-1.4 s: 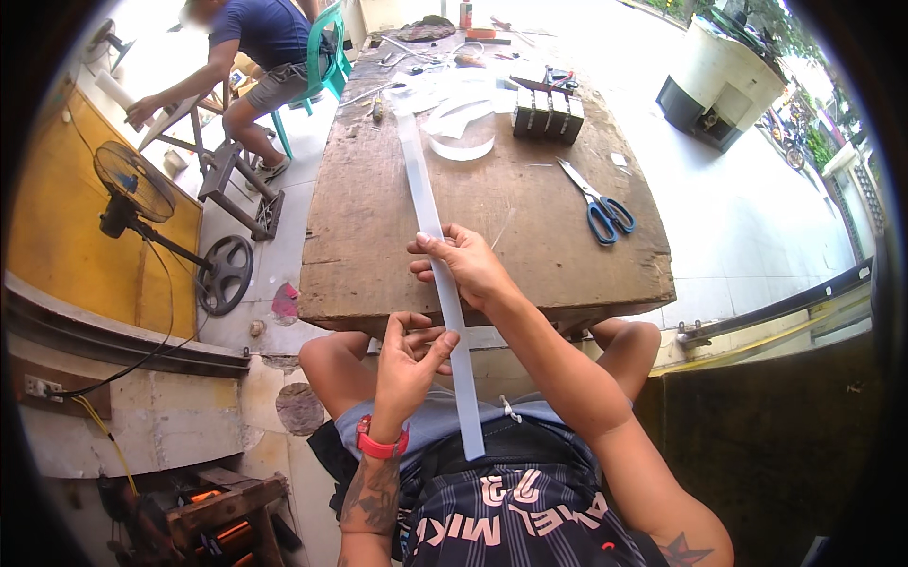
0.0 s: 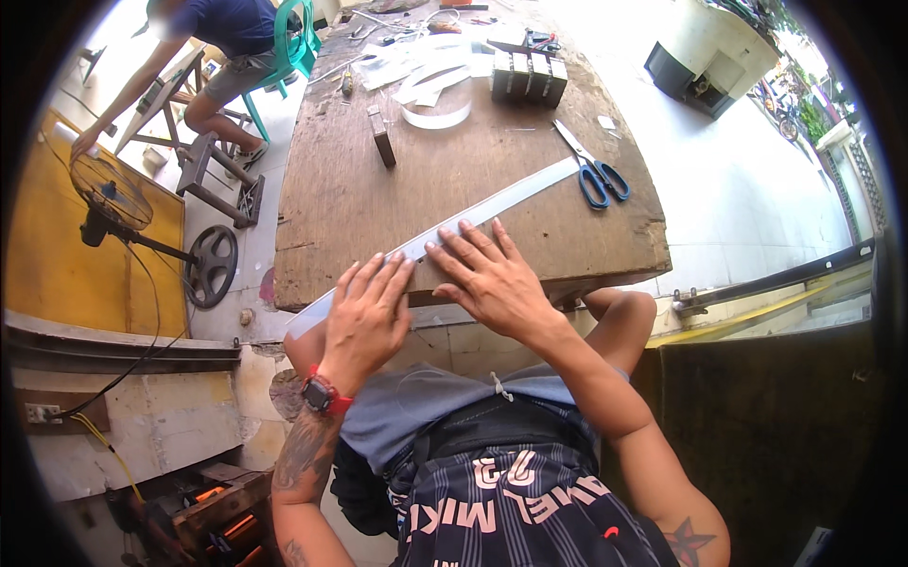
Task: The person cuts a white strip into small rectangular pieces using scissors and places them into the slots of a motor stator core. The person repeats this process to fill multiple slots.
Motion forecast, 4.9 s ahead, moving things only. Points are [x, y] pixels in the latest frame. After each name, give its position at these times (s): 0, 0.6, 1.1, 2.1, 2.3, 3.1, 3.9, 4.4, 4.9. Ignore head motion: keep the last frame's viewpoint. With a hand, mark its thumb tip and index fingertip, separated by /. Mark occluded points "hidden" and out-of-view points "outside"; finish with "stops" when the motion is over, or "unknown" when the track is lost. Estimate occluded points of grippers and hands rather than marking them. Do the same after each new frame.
long translucent white strip: [437, 237] [507, 242] [510, 242] [501, 246] [502, 246] [504, 249] [487, 251] [492, 251] [484, 252]
left hand: [394, 301]/[400, 262] [375, 307]/[378, 267] [376, 300]/[376, 272] [352, 296]/[367, 269] [354, 300]/[367, 270] [352, 307]/[353, 274] [361, 314]/[371, 273] [379, 316]/[387, 273] [394, 314]/[395, 271]
right hand: [438, 290]/[434, 244] [525, 273]/[542, 243] [436, 305]/[439, 287] [420, 281]/[388, 267] [420, 281]/[388, 267] [407, 277]/[382, 259] [424, 282]/[405, 266] [437, 282]/[410, 266] [453, 278]/[426, 264]

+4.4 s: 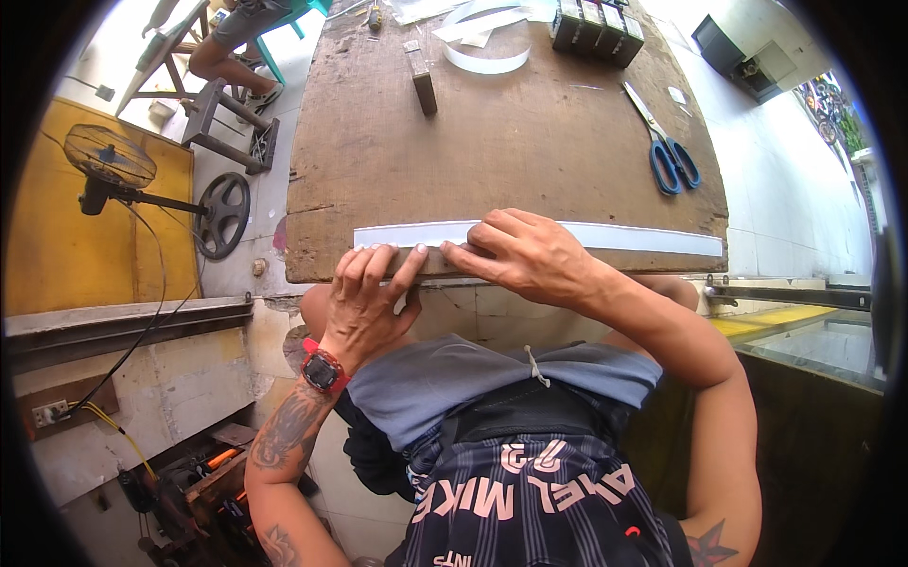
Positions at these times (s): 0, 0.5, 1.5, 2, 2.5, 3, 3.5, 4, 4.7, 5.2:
long translucent white strip: [546, 232] [537, 232] [540, 232] [546, 231] [473, 228] [479, 229] [482, 229] [486, 228] [494, 229] [426, 231]
left hand: [408, 292]/[421, 249] [426, 291]/[431, 246] [464, 289]/[491, 241] [470, 291]/[509, 246] [420, 288]/[428, 238] [443, 291]/[455, 242] [449, 291]/[467, 242] [466, 288]/[498, 238] [487, 284]/[522, 238] [414, 289]/[442, 247]
right hand: [481, 264]/[452, 244] [499, 260]/[471, 243] [541, 259]/[517, 242] [566, 258]/[544, 241] [490, 254]/[458, 241] [512, 258]/[485, 241] [531, 257]/[506, 240] [552, 255]/[526, 239] [581, 257]/[567, 238] [508, 259]/[489, 242]

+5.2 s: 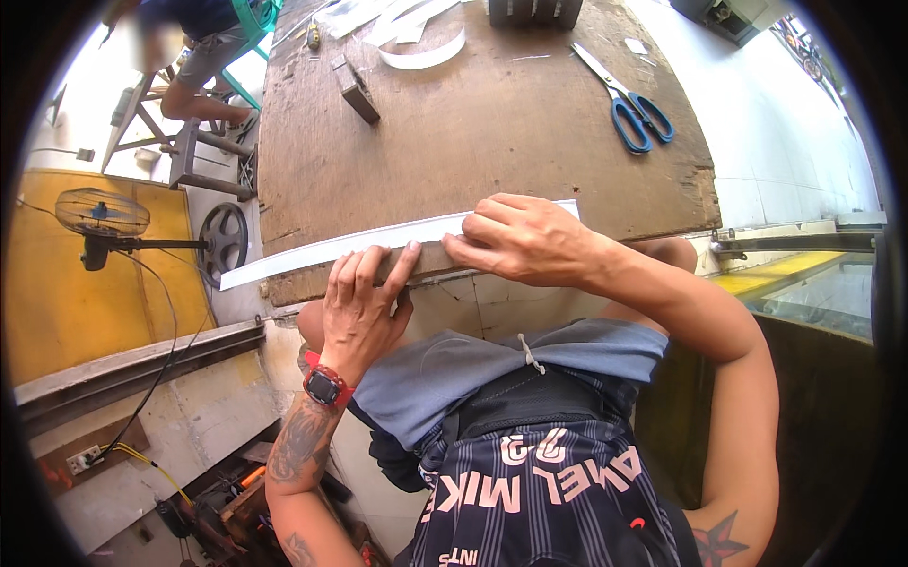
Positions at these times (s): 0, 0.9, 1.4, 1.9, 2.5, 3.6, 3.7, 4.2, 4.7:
long translucent white strip: [390, 237] [403, 235] [413, 234] [413, 231] [415, 231] [360, 175] [391, 172] [432, 117] [531, 172]
blue-handled scissors: [624, 98] [624, 98] [624, 98] [624, 98] [624, 98] [627, 92] [632, 77] [525, 255] [505, 275]
left hand: [395, 294]/[409, 249] [441, 289]/[451, 237] [457, 282]/[487, 232] [474, 277]/[503, 232] [500, 268]/[543, 221] [355, 295]/[340, 277] [376, 260]/[361, 244] [399, 243]/[389, 222] [419, 278]/[409, 259]
right hand: [475, 252]/[450, 238] [516, 243]/[485, 229] [544, 242]/[529, 228] [558, 240]/[538, 226] [582, 234]/[565, 220] [614, 80]/[614, 62] [631, 69]/[616, 43] [515, 231]/[486, 202] [479, 254]/[452, 213]

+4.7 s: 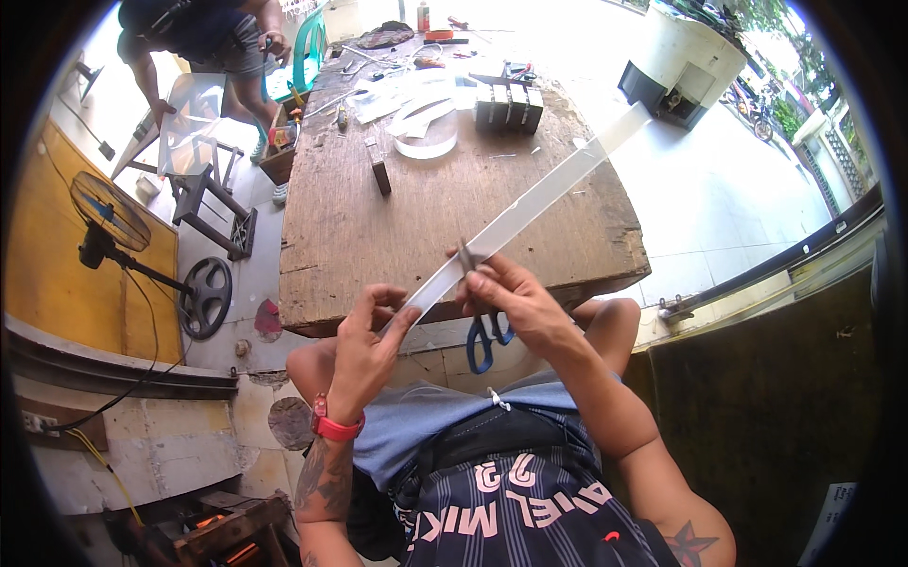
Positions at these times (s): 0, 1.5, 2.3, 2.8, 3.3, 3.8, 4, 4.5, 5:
long translucent white strip: [499, 231] [369, 290] [465, 228] [430, 270] [440, 214] [430, 216] [442, 228] [419, 203] [482, 215]
blue-handled scissors: [480, 305] [461, 293] [459, 364] [489, 298] [480, 329] [472, 243] [505, 168] [537, 228] [467, 297]
left hand: [414, 308]/[406, 295] [275, 270]/[281, 254] [417, 331]/[419, 345] [286, 427]/[290, 440] [373, 352]/[380, 351] [418, 321]/[420, 339] [416, 368]/[417, 384] [394, 337]/[407, 341] [423, 287]/[431, 301]
right hand: [463, 283]/[443, 260] [426, 312]/[401, 295] [440, 333]/[420, 316] [475, 266]/[455, 259] [475, 305]/[453, 284] [440, 242]/[428, 234] [477, 161]/[463, 149] [526, 188]/[505, 166] [437, 266]/[428, 265]

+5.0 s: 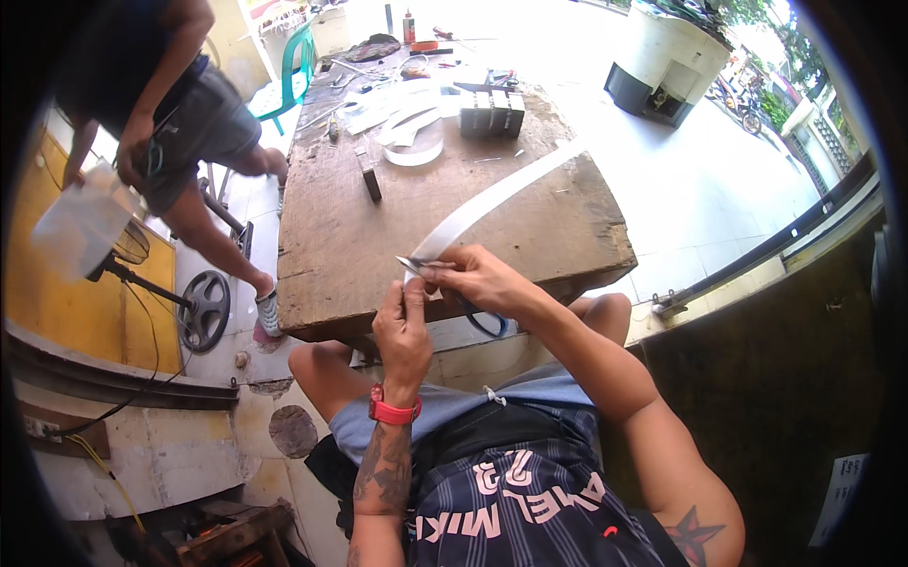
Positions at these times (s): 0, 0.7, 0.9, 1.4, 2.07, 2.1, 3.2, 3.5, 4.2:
long translucent white strip: [468, 215] [461, 321] [442, 313] [459, 275] [432, 306] [431, 306] [414, 293] [399, 257] [366, 246]
blue-handled scissors: [457, 295] [617, 103] [514, 229] [532, 243] [492, 201] [493, 199] [548, 212] [550, 212] [522, 189]
left hand: [414, 286]/[422, 300] [368, 463]/[366, 468] [324, 406]/[323, 390] [349, 263]/[340, 246] [430, 258]/[439, 270] [430, 266]/[438, 278] [391, 241]/[398, 250] [373, 205]/[381, 215] [337, 253]/[334, 265]
right hand: [427, 265]/[418, 266] [565, 90]/[549, 77] [467, 252]/[420, 222] [472, 260]/[452, 228] [448, 197]/[428, 189] [451, 194]/[432, 187] [560, 214]/[564, 202] [573, 231]/[573, 211] [511, 199]/[504, 185]

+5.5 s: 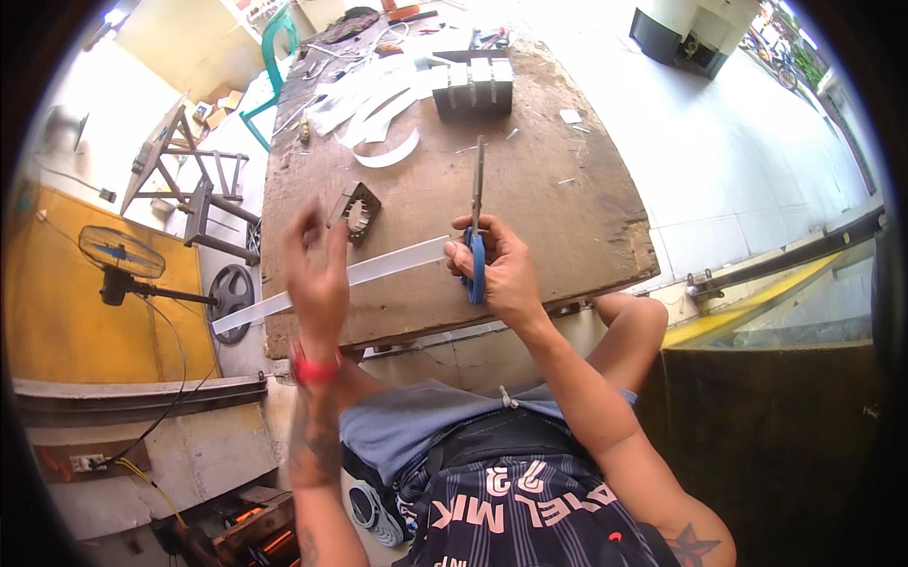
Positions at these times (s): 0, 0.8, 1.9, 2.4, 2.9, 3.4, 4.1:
long translucent white strip: [348, 275] [316, 319] [324, 339] [325, 336] [331, 340] [260, 314] [319, 329]
blue-handled scissors: [475, 227] [459, 340] [467, 343] [454, 353] [452, 348] [549, 223] [555, 223]
square slotted metal stator core: [356, 214] [356, 214] [356, 214] [356, 214] [356, 214] [356, 214] [350, 271]
left hand: [352, 232]/[341, 213] [387, 274]/[387, 259] [395, 291]/[391, 279] [399, 294]/[394, 281] [408, 300]/[401, 284] [280, 222]/[298, 195] [313, 250]/[344, 226]
right hand: [447, 245]/[453, 226] [444, 371]/[458, 338] [448, 368]/[461, 347] [439, 373]/[452, 351] [438, 370]/[450, 352] [565, 232]/[567, 213] [471, 265]/[465, 243]

